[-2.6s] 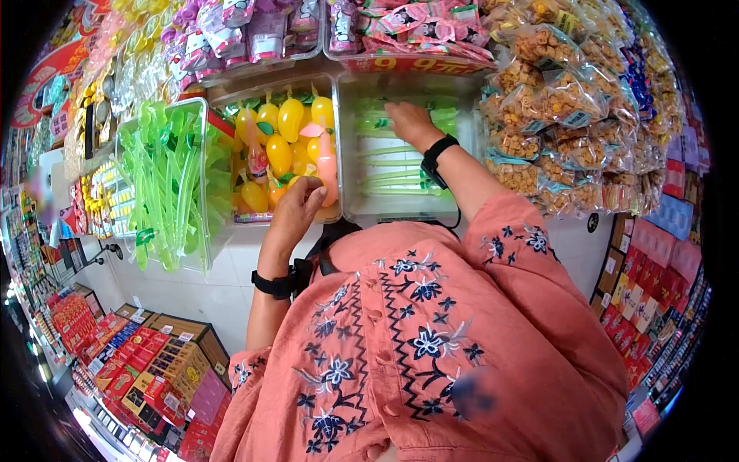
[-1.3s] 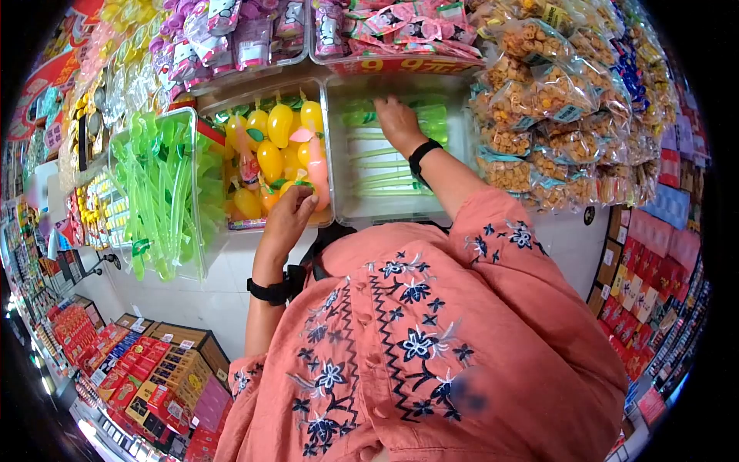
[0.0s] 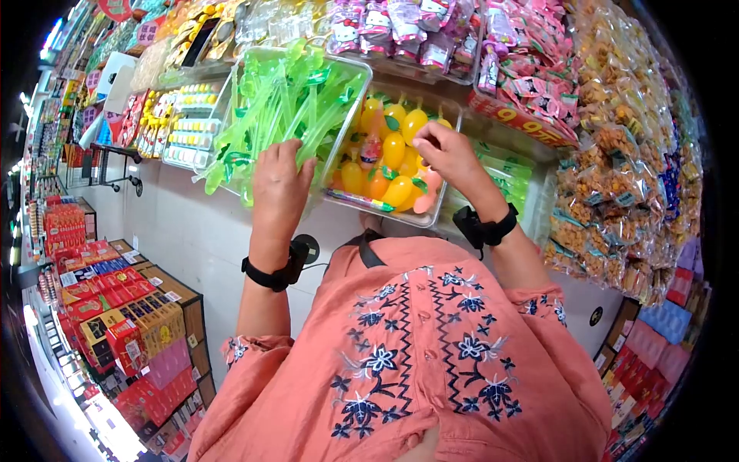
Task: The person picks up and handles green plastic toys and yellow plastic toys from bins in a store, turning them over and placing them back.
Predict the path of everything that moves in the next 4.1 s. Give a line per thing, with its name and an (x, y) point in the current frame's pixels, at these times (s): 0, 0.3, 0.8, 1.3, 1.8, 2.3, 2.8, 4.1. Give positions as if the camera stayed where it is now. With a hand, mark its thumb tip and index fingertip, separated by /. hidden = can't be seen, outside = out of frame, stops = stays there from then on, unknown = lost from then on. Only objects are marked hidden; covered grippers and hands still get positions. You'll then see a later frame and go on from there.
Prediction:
green rose-shaped plastic stick: hidden (290, 123) (303, 114) (420, 105) (495, 118) (494, 158) (492, 160) (497, 167)
left hand: (309, 161)/(298, 143) (307, 157)/(297, 148) (283, 164)/(281, 159) (393, 161)/(385, 146) (464, 178)/(456, 157) (484, 113)/(481, 101) (482, 116)/(484, 111) (442, 127)/(445, 127)
right hand: (416, 142)/(419, 143) (387, 146)/(390, 149) (363, 137)/(352, 134) (443, 117)/(418, 116) (497, 133)/(485, 136) (498, 172)/(490, 175) (494, 173)/(490, 179) (502, 172)/(501, 170)

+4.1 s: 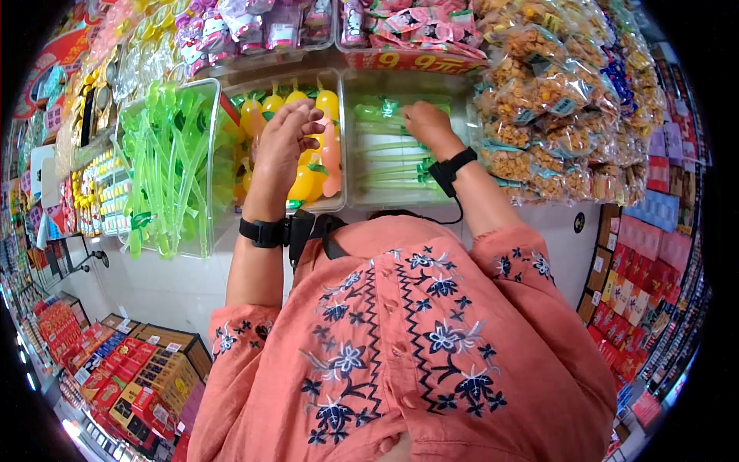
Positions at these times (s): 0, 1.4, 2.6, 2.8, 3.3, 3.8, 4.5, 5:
green rose-shaped plastic stick: hidden hidden hidden (155, 180) (138, 161) (268, 99) (405, 116) (403, 126)
left hand: (302, 108)/(311, 104) (302, 129)/(311, 125) (183, 186)/(169, 175) (188, 192)/(177, 182) (161, 204)/(172, 195) (267, 156)/(285, 150) (332, 73)/(336, 70) (328, 108)/(336, 90)
right hand: (409, 121)/(408, 118) (406, 118)/(402, 110) (316, 97)/(315, 97) (285, 115)/(284, 117) (225, 139)/(222, 139) (280, 98)/(267, 104) (377, 122)/(383, 112) (390, 131)/(388, 120)

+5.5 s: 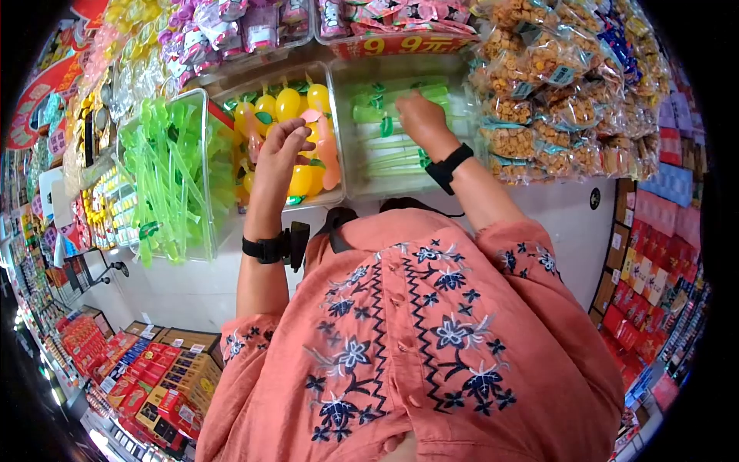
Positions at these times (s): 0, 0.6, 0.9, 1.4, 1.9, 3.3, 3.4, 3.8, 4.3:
green rose-shaped plastic stick: hidden hidden hidden hidden hidden (157, 169) (154, 158) (235, 112) (338, 109)
left hand: (300, 130)/(304, 123) (300, 144)/(303, 138) (302, 145)/(306, 140) unknown
right hand: (408, 114)/(403, 108) (398, 115)/(393, 112) (398, 118)/(391, 112) (397, 122)/(392, 119) (394, 118)/(389, 111) (236, 153)/(240, 154) (222, 156)/(224, 157) (237, 123)/(239, 130) (338, 121)/(338, 126)

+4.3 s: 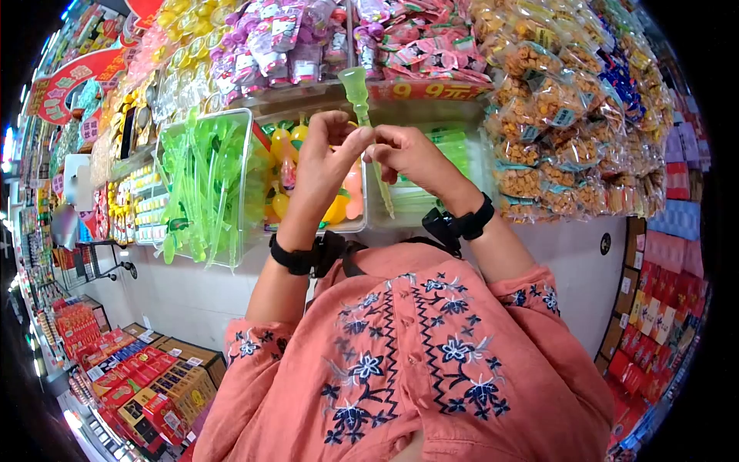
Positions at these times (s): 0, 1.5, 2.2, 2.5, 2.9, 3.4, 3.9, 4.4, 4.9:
green rose-shaped plastic stick: (371, 141) (427, 141) (421, 175) (420, 173) (421, 173) (415, 164) hidden hidden hidden
green rose-shaped plastic stick: hidden hidden hidden hidden hidden hidden (205, 193) (211, 193) (253, 166)
left hand: (365, 129)/(349, 123) (340, 165)/(339, 163) (339, 180)/(340, 181) (342, 176)/(343, 180) (342, 176)/(343, 180) (286, 176)/(285, 170) (221, 213)/(210, 208) (214, 212)/(215, 213) (254, 187)/(265, 179)
right hand: (369, 152)/(368, 156) (431, 145)/(432, 143) (423, 172)/(422, 171) (422, 168)/(418, 166) (423, 167)/(417, 163) (392, 146)/(397, 142) (275, 159)/(281, 162) (251, 179)/(255, 184) (264, 155)/(261, 158)

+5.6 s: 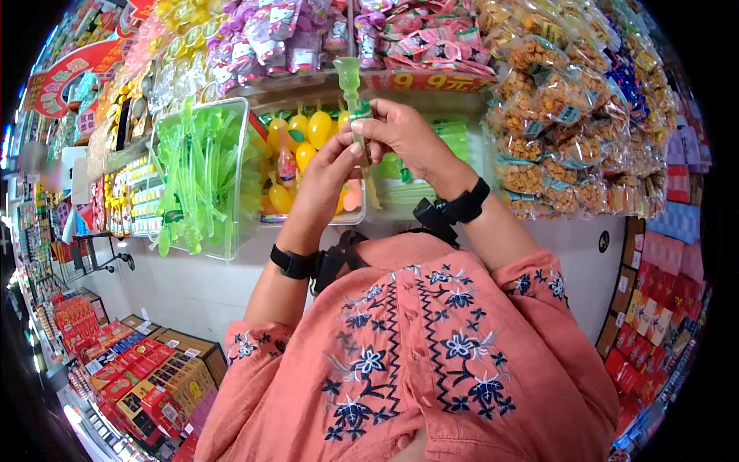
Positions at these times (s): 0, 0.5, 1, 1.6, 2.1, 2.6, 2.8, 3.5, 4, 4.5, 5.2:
green rose-shaped plastic stick: (359, 133) (420, 148) (419, 169) (423, 175) (421, 171) hidden hidden hidden hidden hidden hidden
green rose-shaped plastic stick: hidden hidden hidden hidden hidden hidden (194, 188) (179, 197) (246, 169) (393, 120) (420, 173)
left hand: (356, 144)/(367, 140) (335, 151)/(339, 147) (334, 165)/(338, 161) (338, 170)/(342, 168) (342, 179)/(344, 178) (210, 195)/(195, 188) (213, 212)/(200, 206) (201, 220)/(203, 223) (276, 222)/(262, 218) (318, 179)/(307, 167) (325, 179)/(314, 171)
right hand: (357, 123)/(357, 127) (417, 150)/(413, 142) (417, 167)/(415, 168) (416, 175)/(412, 173) (407, 170)/(407, 168) (376, 164)/(382, 157) (331, 170)/(339, 167) (232, 194)/(235, 191) (253, 162)/(260, 167) (395, 129)/(400, 127) (424, 176)/(422, 176)

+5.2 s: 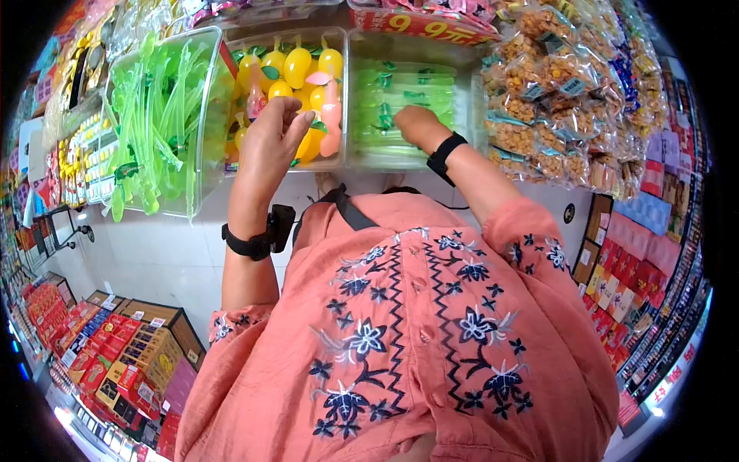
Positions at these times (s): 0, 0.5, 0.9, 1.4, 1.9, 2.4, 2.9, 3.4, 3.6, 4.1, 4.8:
green rose-shaped plastic stick: (404, 121) (405, 124) (404, 137) (402, 135) (403, 125) hidden hidden hidden hidden hidden hidden
green rose-shaped plastic stick: hidden hidden hidden hidden (112, 165) (92, 155) (104, 146) (97, 171) (147, 155) (300, 84) (400, 119)
left hand: (311, 115)/(296, 107) (310, 125)/(296, 119) (304, 133)/(292, 127) (295, 140)/(284, 134) (183, 132)/(173, 125) (111, 161)/(99, 156) (120, 155)/(113, 156) (114, 163)/(108, 143) (192, 154)/(199, 120) (231, 67)/(231, 42) (347, 110)/(340, 98)
right hand: (408, 125)/(405, 125) (407, 125)/(403, 127) (405, 132)/(402, 131) (399, 126)/(398, 128) (374, 111)/(387, 110) (271, 102)/(280, 105) (248, 124)/(259, 126) (186, 148)/(177, 135) (218, 126)/(192, 105) (360, 90)/(352, 73) (395, 122)/(393, 113)

